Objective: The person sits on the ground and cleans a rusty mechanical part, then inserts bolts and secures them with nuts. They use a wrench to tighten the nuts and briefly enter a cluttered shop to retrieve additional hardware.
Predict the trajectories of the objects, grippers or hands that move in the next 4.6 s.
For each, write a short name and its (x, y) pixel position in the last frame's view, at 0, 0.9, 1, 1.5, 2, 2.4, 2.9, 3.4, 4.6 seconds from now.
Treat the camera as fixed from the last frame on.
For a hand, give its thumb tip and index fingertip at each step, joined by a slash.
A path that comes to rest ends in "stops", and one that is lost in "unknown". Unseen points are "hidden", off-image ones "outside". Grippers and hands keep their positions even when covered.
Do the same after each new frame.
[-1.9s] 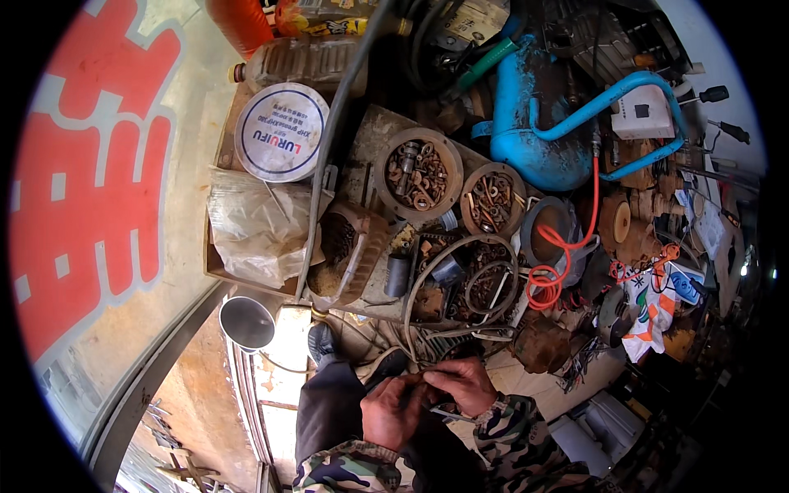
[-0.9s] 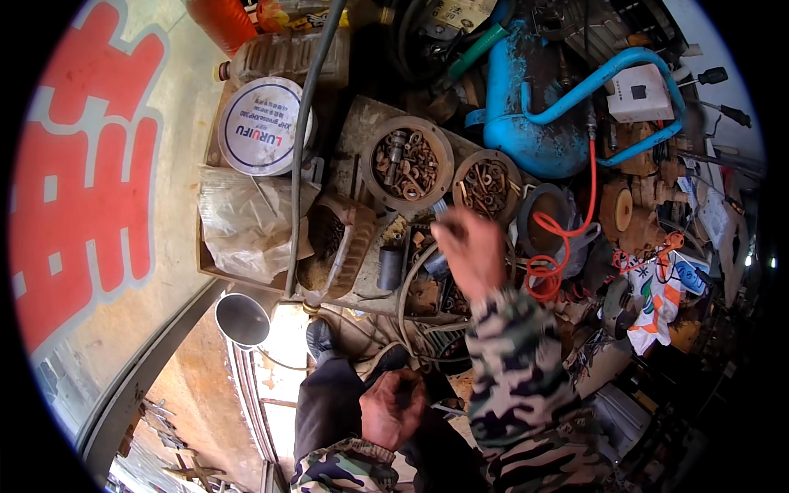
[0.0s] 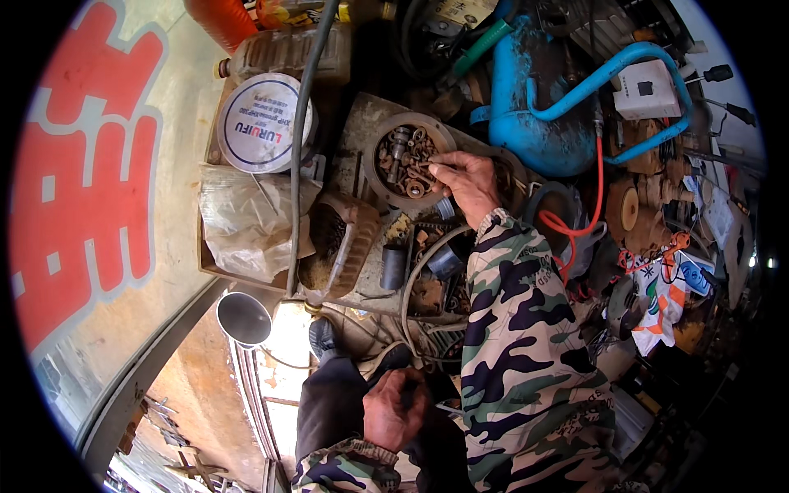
left hand: (419, 387)/(416, 377) (420, 384)/(414, 377) (416, 383)/(411, 375) (405, 384)/(405, 378) (435, 399)/(431, 391) (444, 409)/(436, 401) (438, 398)/(436, 394) (423, 396)/(424, 389) (442, 374)/(439, 364)
right hand: (430, 166)/(430, 161) (422, 364)/(418, 361) (418, 366)/(416, 362) (413, 384)/(407, 374) (433, 392)/(424, 387) (445, 399)/(433, 401) (446, 395)/(438, 391) (476, 287)/(480, 285) (478, 396)/(470, 396)

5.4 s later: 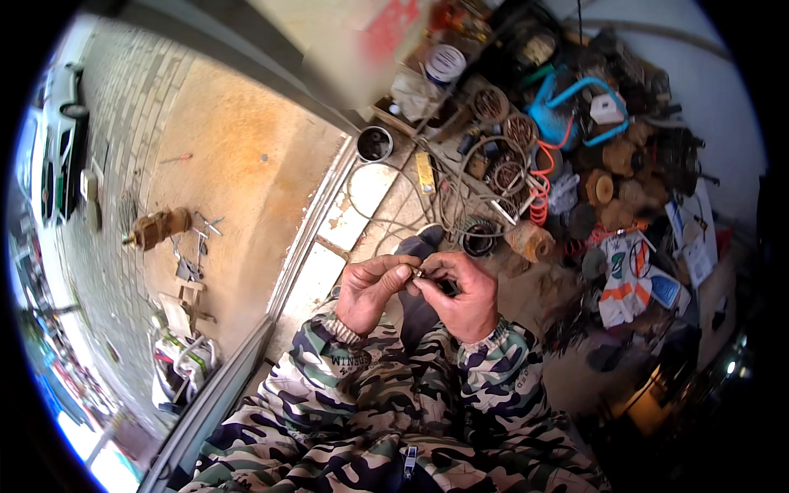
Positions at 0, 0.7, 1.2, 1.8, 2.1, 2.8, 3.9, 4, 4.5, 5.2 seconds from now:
small metal bolt: (417, 272) (221, 361) (155, 343) (121, 329) (107, 314) (127, 275) (139, 253) stops
small metal nut: (411, 270) hidden hidden hidden hidden hidden hidden hidden hidden (136, 252)
left hand: (407, 272)/(419, 262) (225, 367)/(231, 358) (153, 342)/(165, 347) (121, 329)/(129, 330) (107, 316)/(112, 315) (125, 277)/(129, 278) (129, 240)/(127, 234) (131, 242)/(130, 235) (134, 250)/(130, 241) (135, 255)/(136, 251)
right hand: (418, 278)/(428, 265) (225, 371)/(213, 365) (154, 347)/(151, 341) (118, 333)/(116, 327) (105, 316)/(104, 310) (126, 278)/(123, 272) (139, 256)/(139, 253) stops

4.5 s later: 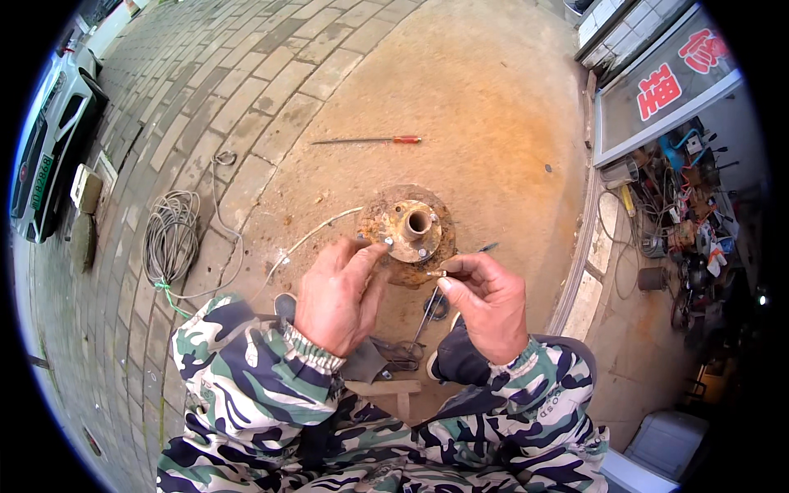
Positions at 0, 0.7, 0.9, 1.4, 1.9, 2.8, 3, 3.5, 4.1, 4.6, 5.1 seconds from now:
small metal bolt: (435, 274) (428, 280) (429, 278) (424, 297) (421, 297) (434, 287) (465, 212) (412, 206) hidden hidden hidden
left hand: (378, 280)/(382, 242) (416, 289)/(418, 276) (417, 289)/(417, 276) (420, 293)/(425, 290) (417, 295)/(423, 300) (425, 294)/(425, 283) (438, 338)/(429, 317) (451, 343)/(450, 330) (442, 347)/(443, 336) (426, 309)/(420, 301) (411, 263)/(391, 219)
right hand: (439, 286)/(442, 269) (436, 289)/(433, 271) (435, 290)/(434, 271) (429, 304)/(428, 289) (427, 306)/(431, 292) (441, 295)/(439, 278) (464, 220)/(469, 207) (420, 209)/(418, 200) (418, 207)/(416, 199) (415, 204)/(421, 191) (421, 201)/(425, 182)

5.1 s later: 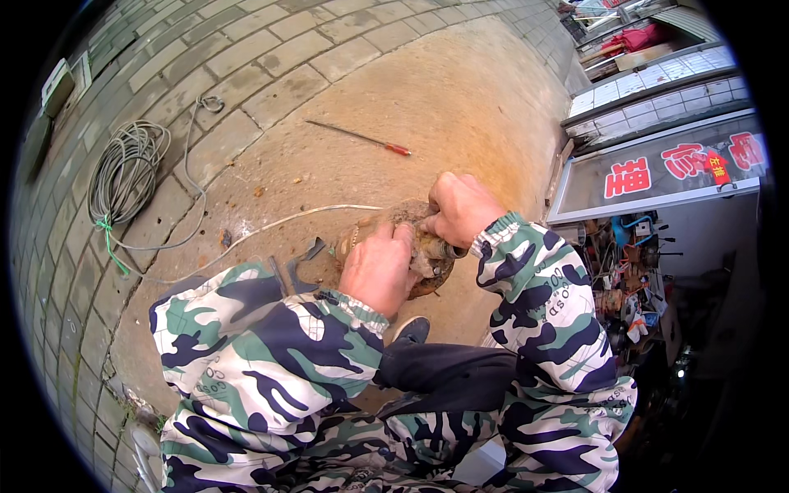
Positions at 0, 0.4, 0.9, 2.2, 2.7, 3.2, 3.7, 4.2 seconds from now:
small metal bolt: hidden hidden hidden hidden hidden hidden (477, 213) (452, 255)
left hand: (412, 277)/(404, 230) (413, 276)/(406, 228) (413, 277)/(409, 229) (409, 275)/(406, 226) (411, 277)/(406, 223) (410, 277)/(405, 225) (404, 283)/(398, 227) (396, 230)/(394, 226)
right hand: (435, 222)/(441, 205) (438, 219)/(440, 206) (433, 222)/(430, 212) (428, 221)/(440, 210) (418, 216)/(438, 208) (433, 228)/(435, 215) (475, 216)/(476, 213) (459, 261)/(464, 255)

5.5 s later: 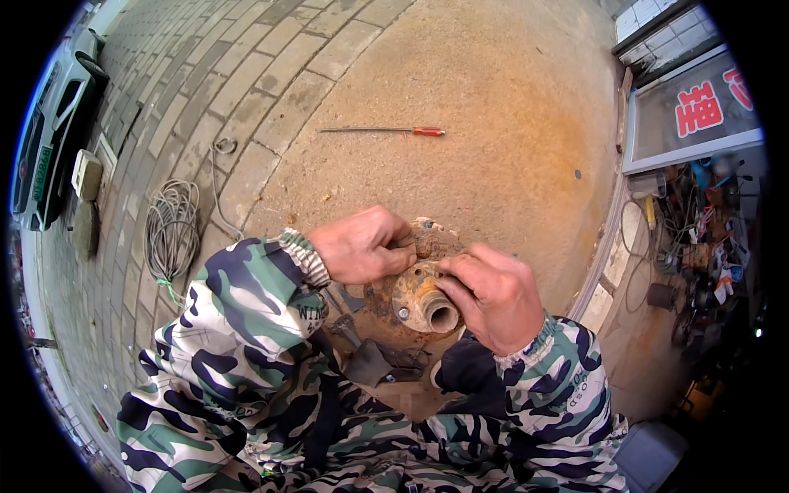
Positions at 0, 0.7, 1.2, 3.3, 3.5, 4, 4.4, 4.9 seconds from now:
rusty pump with flange: (413, 290) (413, 290) (413, 290) (413, 290) (413, 290) (420, 236) (395, 228) (382, 249)
left hand: (414, 258)/(397, 266) (415, 257)/(404, 264) (430, 250)/(411, 256) (418, 271)/(418, 246) (407, 264)/(410, 239) (406, 277)/(425, 187) (318, 168)/(349, 168) (331, 214)/(351, 216)
right hand: (447, 285)/(446, 268) (443, 274)/(443, 262) (444, 270)/(434, 257) (452, 211)/(476, 227) (538, 238)/(524, 251) (506, 233)/(493, 240) (472, 250)/(460, 243) (464, 237)/(444, 232)

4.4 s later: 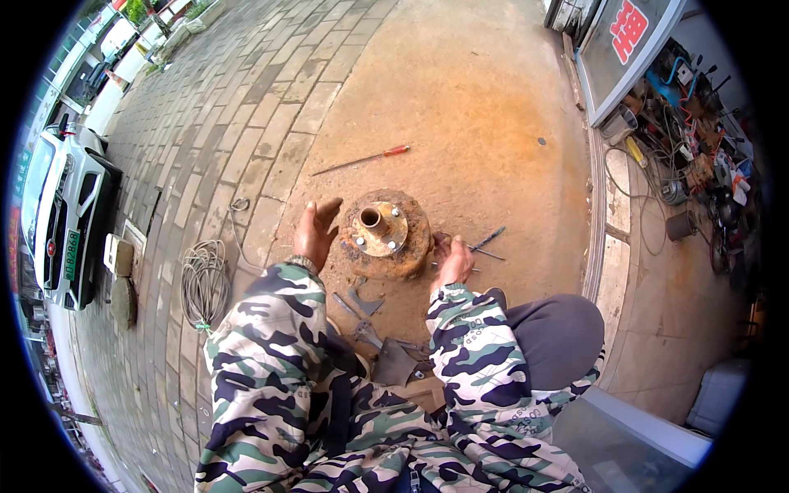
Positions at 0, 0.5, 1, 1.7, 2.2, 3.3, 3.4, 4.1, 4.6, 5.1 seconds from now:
rusty pump with flange: (385, 234) (377, 253) (392, 250) stops
small metal bolt: hidden hidden hidden hidden hidden (411, 271) (422, 261) (432, 237) (420, 270) (411, 277)
pale power cable: hidden (301, 277) (301, 277) (337, 301) (360, 316) (301, 296) stops
left hand: (310, 202)/(337, 198) (329, 235)/(348, 235) (361, 301)/(364, 290) (342, 224)/(371, 222) (353, 347)/(342, 337) (343, 308)/(333, 274) (363, 293)/(345, 237) (392, 280)/(394, 289) (393, 283)/(396, 289) (394, 286)/(397, 293)
right hand: (459, 236)/(448, 234) (441, 224)/(425, 226) (440, 171)/(434, 182) (465, 229)/(449, 233) (507, 206)/(498, 208) (426, 275)/(422, 261) (429, 269)/(426, 253) (429, 246)/(438, 233) (424, 280)/(423, 267) (416, 283)/(412, 272)

